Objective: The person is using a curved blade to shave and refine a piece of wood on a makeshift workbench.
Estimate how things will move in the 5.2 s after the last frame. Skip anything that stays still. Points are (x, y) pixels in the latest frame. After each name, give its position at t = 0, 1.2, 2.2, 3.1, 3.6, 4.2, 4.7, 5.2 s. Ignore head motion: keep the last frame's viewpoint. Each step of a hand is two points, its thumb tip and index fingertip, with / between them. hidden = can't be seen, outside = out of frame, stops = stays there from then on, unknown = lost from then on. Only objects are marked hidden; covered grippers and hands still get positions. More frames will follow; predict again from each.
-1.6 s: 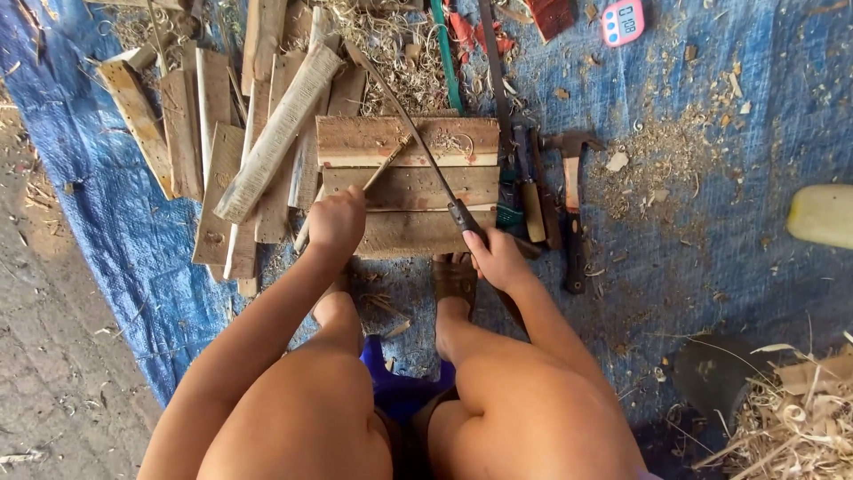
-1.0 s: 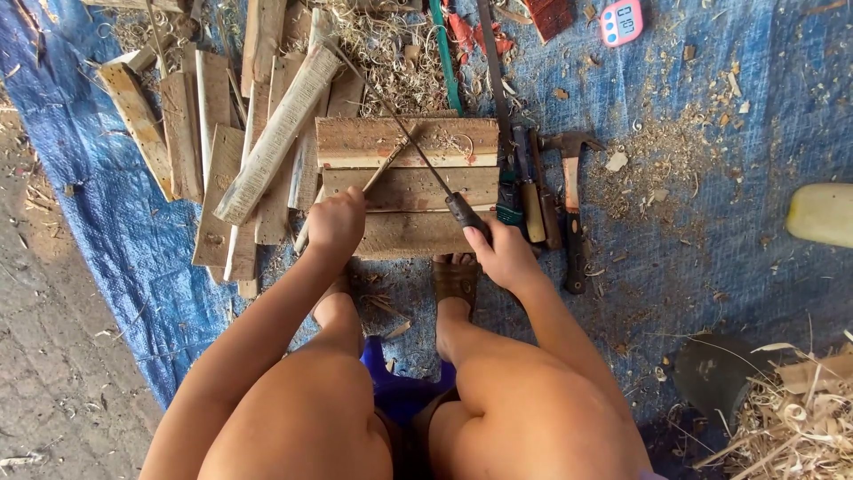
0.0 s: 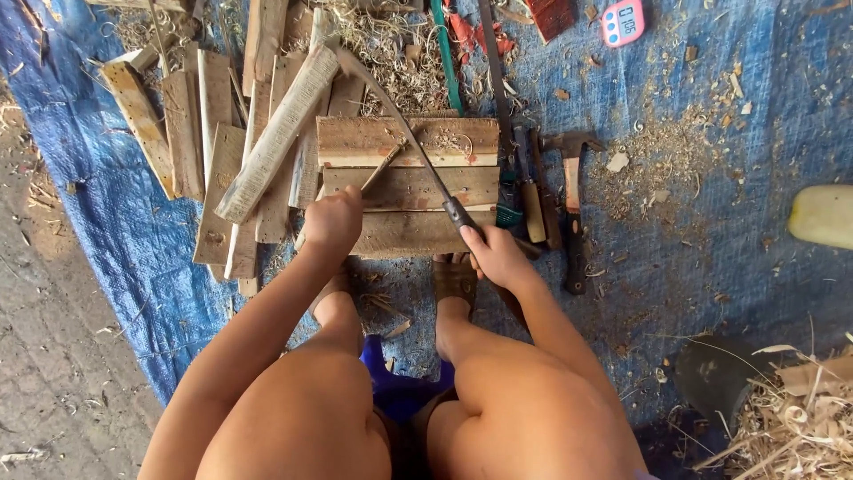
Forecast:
thin wooden strip: (364, 187) (364, 187) (366, 185) (367, 188) (378, 200) (365, 201) stops
left hand: (349, 211)/(348, 211) (359, 209)/(347, 211) (351, 206)/(347, 208) (367, 208)/(349, 207) (384, 220)/(365, 233) (359, 212)/(353, 208) stops
right hand: (460, 225)/(470, 267) (464, 226)/(474, 249) (463, 232)/(466, 263) (459, 241)/(473, 254) (459, 249)/(480, 256) (462, 245)/(463, 268) (463, 243)/(464, 261) (464, 242)/(477, 262)

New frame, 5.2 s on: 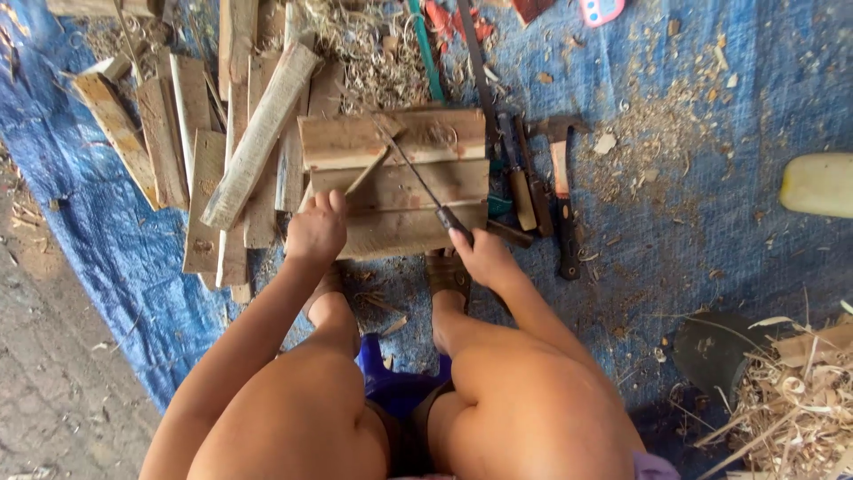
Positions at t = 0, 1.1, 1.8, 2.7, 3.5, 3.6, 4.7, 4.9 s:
curved machete with dark handle: (426, 189) (426, 165) (420, 184) (423, 189) (434, 191) (430, 196) (426, 192) (422, 185)
left hand: (342, 212)/(332, 211) (348, 210)/(335, 210) (356, 216)/(342, 224) (349, 223)/(340, 226) (352, 210)/(336, 212) (353, 211)/(335, 214) (356, 204)/(344, 212) (361, 211)/(349, 218)
right hand: (451, 234)/(465, 254) (466, 231)/(470, 249) (452, 239)/(479, 239) (454, 237)/(456, 253) (458, 234)/(469, 249) (451, 236)/(463, 258) (452, 240)/(470, 248) (453, 237)/(477, 242)

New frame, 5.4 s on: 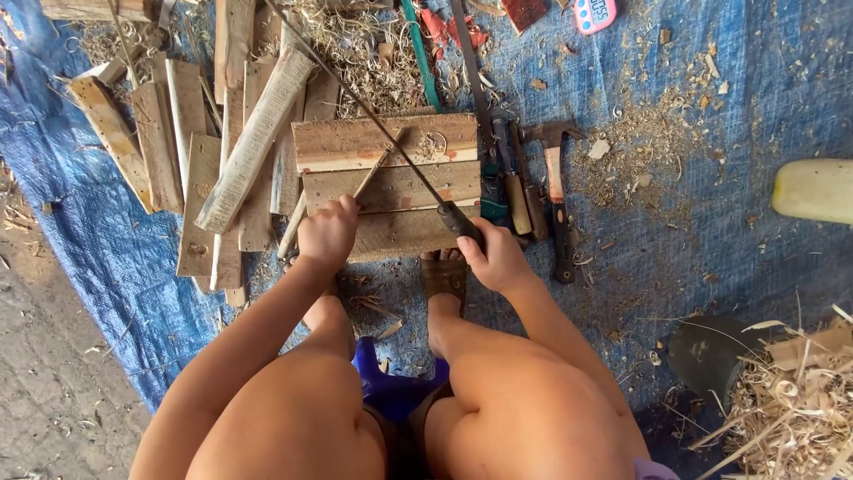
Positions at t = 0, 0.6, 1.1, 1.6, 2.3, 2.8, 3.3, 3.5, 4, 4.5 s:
curved machete with dark handle: (413, 167) (413, 190) (418, 162) (421, 195) (424, 192) (420, 191) (421, 191) (420, 193) (411, 167) (418, 193)
left hand: (355, 212)/(343, 220) (350, 213)/(341, 223) (349, 213)/(341, 222) (342, 210)/(337, 219) (336, 209)/(338, 217) stops
right hand: (460, 233)/(464, 243) (448, 242)/(472, 240) (460, 232)/(470, 241) (451, 234)/(454, 267) (449, 232)/(463, 253) (448, 230)/(452, 260) (447, 230)/(459, 251) (446, 232)/(449, 263) (441, 228)/(456, 242) (443, 230)/(455, 255)

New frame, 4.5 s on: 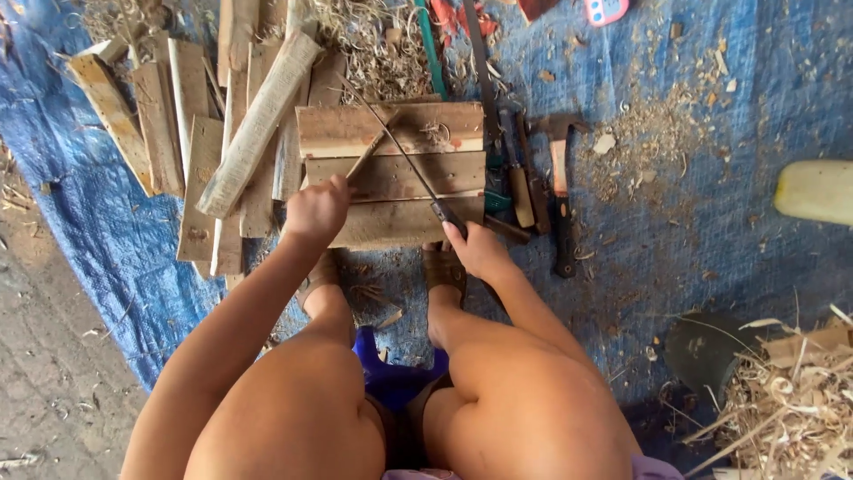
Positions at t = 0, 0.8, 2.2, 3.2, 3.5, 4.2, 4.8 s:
curved machete with dark handle: (422, 181) (424, 156) (426, 187) (418, 182) (416, 180) (418, 184) (413, 161)
right hand: (447, 220)/(458, 245) (458, 219)/(462, 227) (457, 220)/(456, 255) (445, 231)/(466, 240) (445, 230)/(463, 239) (442, 226)/(453, 250) (461, 223)/(463, 238)

